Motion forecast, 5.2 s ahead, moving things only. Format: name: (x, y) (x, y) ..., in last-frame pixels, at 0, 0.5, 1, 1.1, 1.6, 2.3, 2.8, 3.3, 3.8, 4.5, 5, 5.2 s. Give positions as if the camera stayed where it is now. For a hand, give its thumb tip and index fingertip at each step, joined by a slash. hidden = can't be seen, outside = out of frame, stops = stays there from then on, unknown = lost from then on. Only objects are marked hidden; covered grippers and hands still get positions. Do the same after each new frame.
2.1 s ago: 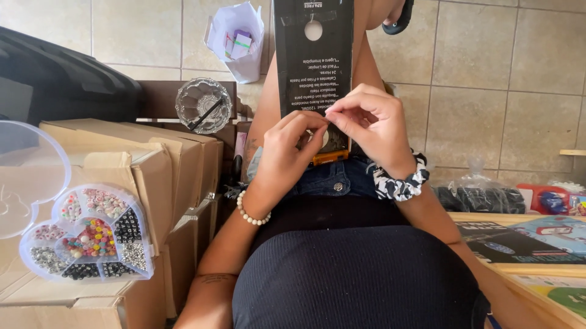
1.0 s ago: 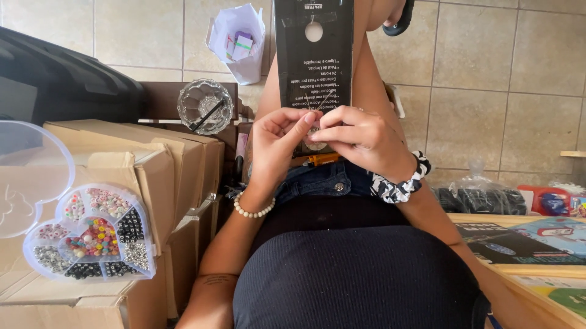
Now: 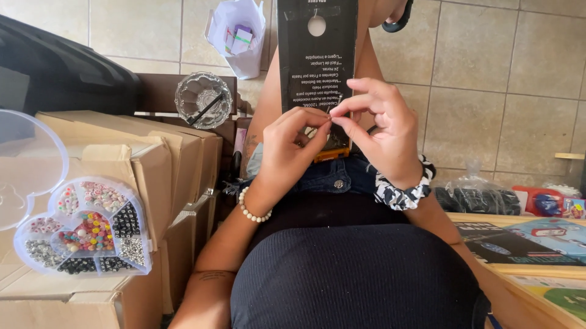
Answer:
left hand: (327, 124)/(328, 123) (331, 133)/(332, 135) (328, 130)/(329, 132) (327, 128)/(327, 131) (326, 131)/(331, 121) (322, 120)/(329, 126) (322, 122)/(328, 122) (324, 122)/(329, 120) (322, 121)/(328, 119) (318, 120)/(324, 118) (321, 123)/(327, 122) (325, 125)/(329, 123)
right hand: (331, 115)/(350, 80) (329, 124)/(334, 118) (333, 127)/(341, 99) (332, 126)/(341, 98) (329, 125)/(339, 92) (333, 122)/(331, 107) (326, 123)/(328, 113) (332, 122)/(331, 110) (333, 122)/(333, 118) (327, 133)/(331, 120) (330, 124)/(334, 120) (333, 120)/(340, 120)

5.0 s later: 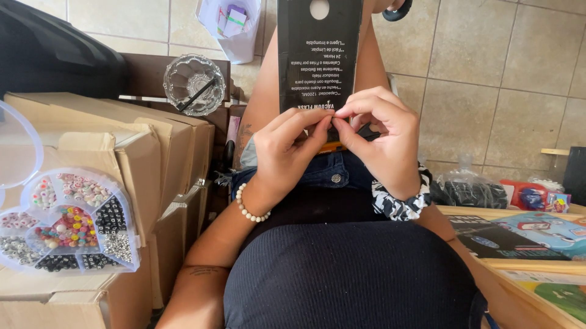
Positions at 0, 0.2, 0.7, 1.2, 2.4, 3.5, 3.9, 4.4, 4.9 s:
thin tan cord with small beads: (333, 114) (336, 114) (331, 110) (330, 111) (325, 115) (316, 122) (317, 116) (308, 101) (292, 97)
left hand: (324, 116)/(330, 114) (328, 118)/(333, 116) (325, 116)/(330, 111) (322, 114)/(328, 111) (311, 107)/(320, 101) (307, 107)/(315, 100) (308, 105)/(318, 97) (291, 99)/(301, 100) (280, 92)/(287, 96)
right hand: (333, 117)/(338, 113) (336, 113)/(344, 113) (331, 115)/(335, 109) (334, 115)/(337, 100) (333, 120)/(333, 107) (318, 126)/(317, 114) (319, 126)/(318, 103) (346, 99)/(346, 86) (302, 89)/(303, 86)

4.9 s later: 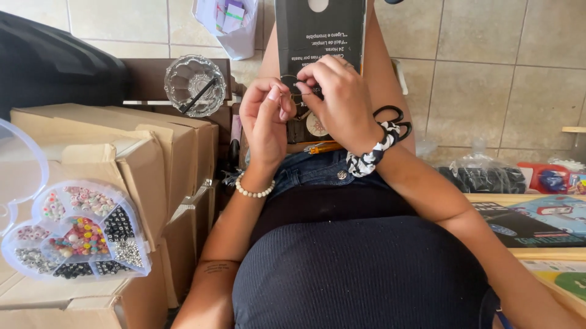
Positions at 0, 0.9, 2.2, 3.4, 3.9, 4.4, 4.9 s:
thin tan cord with small beads: (290, 93) (297, 96) (299, 98) (301, 95) (291, 98) (296, 101) (294, 106)
left hand: (277, 89)/(285, 92) (278, 90)/(287, 89) (287, 92)/(296, 87) (287, 88)/(294, 86) (276, 88)/(283, 82) (273, 88)/(281, 83) (270, 88)/(277, 82)
right hand: (300, 84)/(301, 80) (317, 87)/(315, 88) (306, 94)/(307, 93) (310, 90)/(313, 92) (306, 103)/(298, 100) (306, 108)/(300, 93) (305, 110)/(294, 100)

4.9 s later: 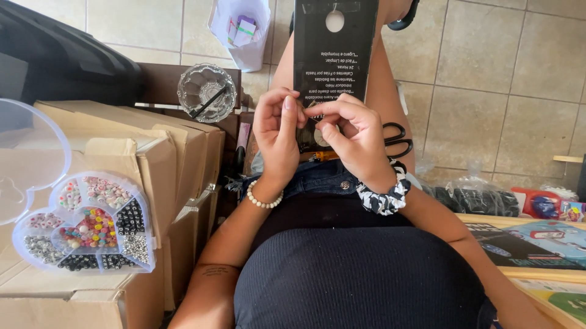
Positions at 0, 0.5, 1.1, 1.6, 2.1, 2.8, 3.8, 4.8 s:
thin tan cord with small beads: (309, 116) (307, 124) (297, 126) (314, 119) (330, 120) (343, 121) (351, 116) (341, 109)
left hand: (287, 99)/(294, 93) (283, 99)/(289, 92) (273, 100)/(279, 92) (285, 103)/(293, 96) (302, 102)/(322, 99) (339, 123)/(335, 122) (344, 122)/(343, 123) (333, 113)/(334, 115)
right hand: (318, 121)/(309, 111) (316, 131)/(306, 120) (306, 142)/(302, 130) (326, 127)/(316, 115) (343, 110)/(339, 107) (348, 117)/(349, 103) (366, 88)/(366, 89) (347, 106)/(343, 104)

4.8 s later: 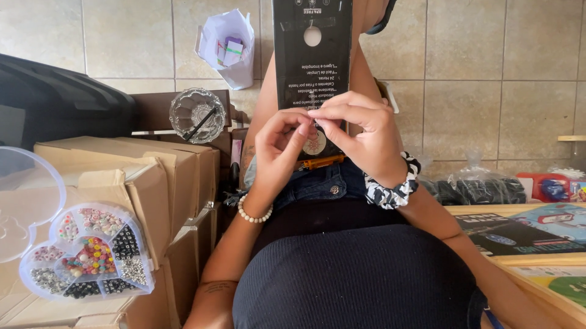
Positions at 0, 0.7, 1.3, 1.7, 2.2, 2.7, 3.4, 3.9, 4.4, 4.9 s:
thin tan cord with small beads: (311, 119) (310, 123) (304, 123) (304, 119) (308, 118) (325, 121) (332, 120) (336, 121) (335, 122) (336, 117)
left hand: (305, 124)/(308, 125) (305, 122)/(308, 115) (296, 121)/(301, 118) (299, 122)/(299, 114) (301, 125)/(304, 114) (318, 126)/(318, 118) (326, 126)/(322, 117) (339, 137)/(326, 114) (331, 126)/(328, 124) (333, 108)/(326, 103)
right hand: (315, 116)/(311, 114) (312, 119)/(311, 110) (303, 126)/(302, 125) (303, 121)/(301, 116) (305, 123)/(308, 119) (329, 106)/(327, 100) (341, 105)/(339, 97) (346, 102)/(345, 97) (340, 109)/(340, 101) (335, 119)/(336, 106)

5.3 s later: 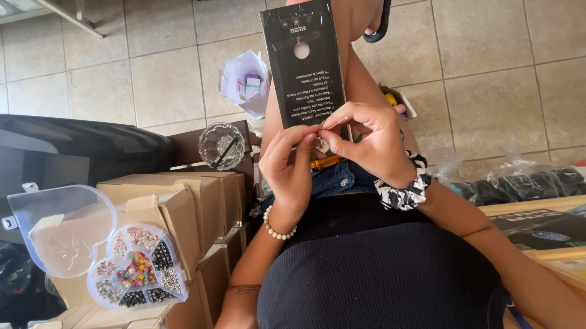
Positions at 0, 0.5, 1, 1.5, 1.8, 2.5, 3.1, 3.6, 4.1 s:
thin tan cord with small beads: (320, 133) (319, 135) (320, 135) (324, 148) (323, 147) (316, 139) stops
left hand: (310, 131)/(315, 128) (311, 137)/(308, 130) (318, 144)/(319, 138) (322, 151)/(325, 151) (323, 152)/(328, 154) (316, 141)/(325, 145) (313, 139)/(322, 141) (309, 140)/(314, 134) (314, 144)/(314, 131)
right hand: (318, 133)/(320, 124) (316, 137)/(317, 130) (314, 141)/(317, 132) (325, 155)/(327, 134) (321, 151)/(328, 145) (315, 135)/(318, 144) (313, 136)/(315, 141) (315, 136)/(319, 133) (313, 139)/(318, 134)

